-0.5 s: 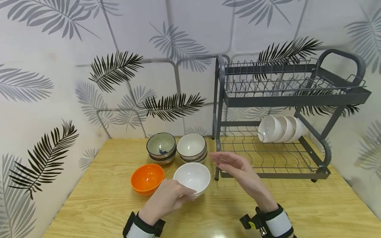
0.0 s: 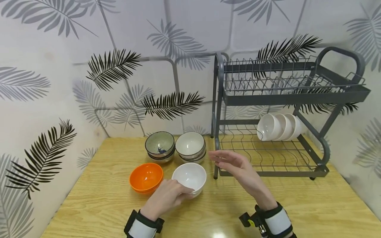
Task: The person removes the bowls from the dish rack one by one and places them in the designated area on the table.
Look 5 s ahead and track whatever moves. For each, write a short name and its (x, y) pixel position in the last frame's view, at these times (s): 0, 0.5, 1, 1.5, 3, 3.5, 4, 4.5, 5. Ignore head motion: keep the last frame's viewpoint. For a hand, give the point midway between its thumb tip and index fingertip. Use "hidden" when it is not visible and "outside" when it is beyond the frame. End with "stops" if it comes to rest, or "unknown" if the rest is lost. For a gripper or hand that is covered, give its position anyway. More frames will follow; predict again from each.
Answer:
white bowl: (269, 127) (269, 127) (269, 127) (267, 127) (267, 126) (267, 124) (256, 126) (243, 148) (220, 168)
left hand: (194, 190) (194, 191) (195, 187) (196, 185) (196, 185) (196, 185) (198, 184) (202, 178) (207, 184)
right hand: (214, 156) (216, 154) (243, 136) (257, 124) (257, 127) (258, 123) (251, 126) (239, 144) (218, 163)

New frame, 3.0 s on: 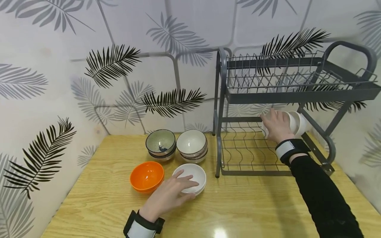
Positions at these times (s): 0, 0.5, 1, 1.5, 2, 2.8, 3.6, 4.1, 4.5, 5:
white bowl: (271, 125) (271, 122) (260, 125) (246, 147) (223, 169) (203, 174) (188, 177) stops
left hand: (197, 185) (197, 184) (200, 183) (203, 178) (209, 185) (199, 186) (191, 186) (190, 188) (192, 188) (195, 186)
right hand: (260, 125) (262, 121) (254, 125) (242, 143) (220, 162) (209, 166) (212, 162) (212, 162) (214, 160) (218, 156)

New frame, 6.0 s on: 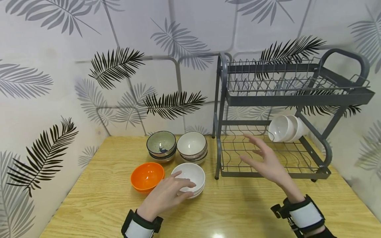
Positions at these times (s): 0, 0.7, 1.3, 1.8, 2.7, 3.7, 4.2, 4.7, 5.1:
white bowl: (282, 129) (280, 129) (279, 129) (279, 129) (280, 128) (272, 125) (263, 129) (256, 140) (242, 155)
right hand: (239, 143) (268, 128) (268, 127) (268, 130) (268, 129) (265, 125) (258, 129) (250, 139) (237, 153)

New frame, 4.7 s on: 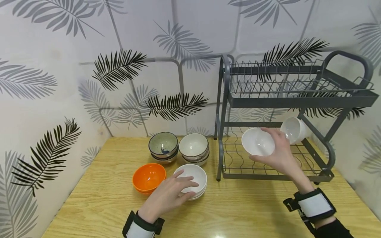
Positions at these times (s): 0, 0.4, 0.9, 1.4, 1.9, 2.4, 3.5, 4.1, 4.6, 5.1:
white bowl: (258, 142) (245, 157) (224, 170) (213, 176) (211, 177) (210, 176) (208, 177) stops
left hand: (197, 185) (200, 180) (201, 176) (200, 176) (201, 177) (200, 176) (200, 177) stops
right hand: (252, 141) (239, 155) (220, 167) (209, 172) (206, 173) stops

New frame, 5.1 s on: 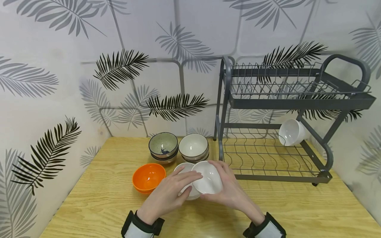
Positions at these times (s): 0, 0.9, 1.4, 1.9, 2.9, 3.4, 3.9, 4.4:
white bowl: (207, 178) (191, 178) stops
white bowl: (292, 132) (292, 132) (292, 132) (290, 131) (286, 130) (280, 133) (248, 151) (213, 171)
left hand: (197, 178) (188, 173) (189, 173) (189, 173) (188, 173) (188, 172) (192, 173) (210, 188)
right hand: (204, 173) (192, 172) (211, 162) (276, 130) (278, 123) (280, 121) (255, 134) (220, 152)

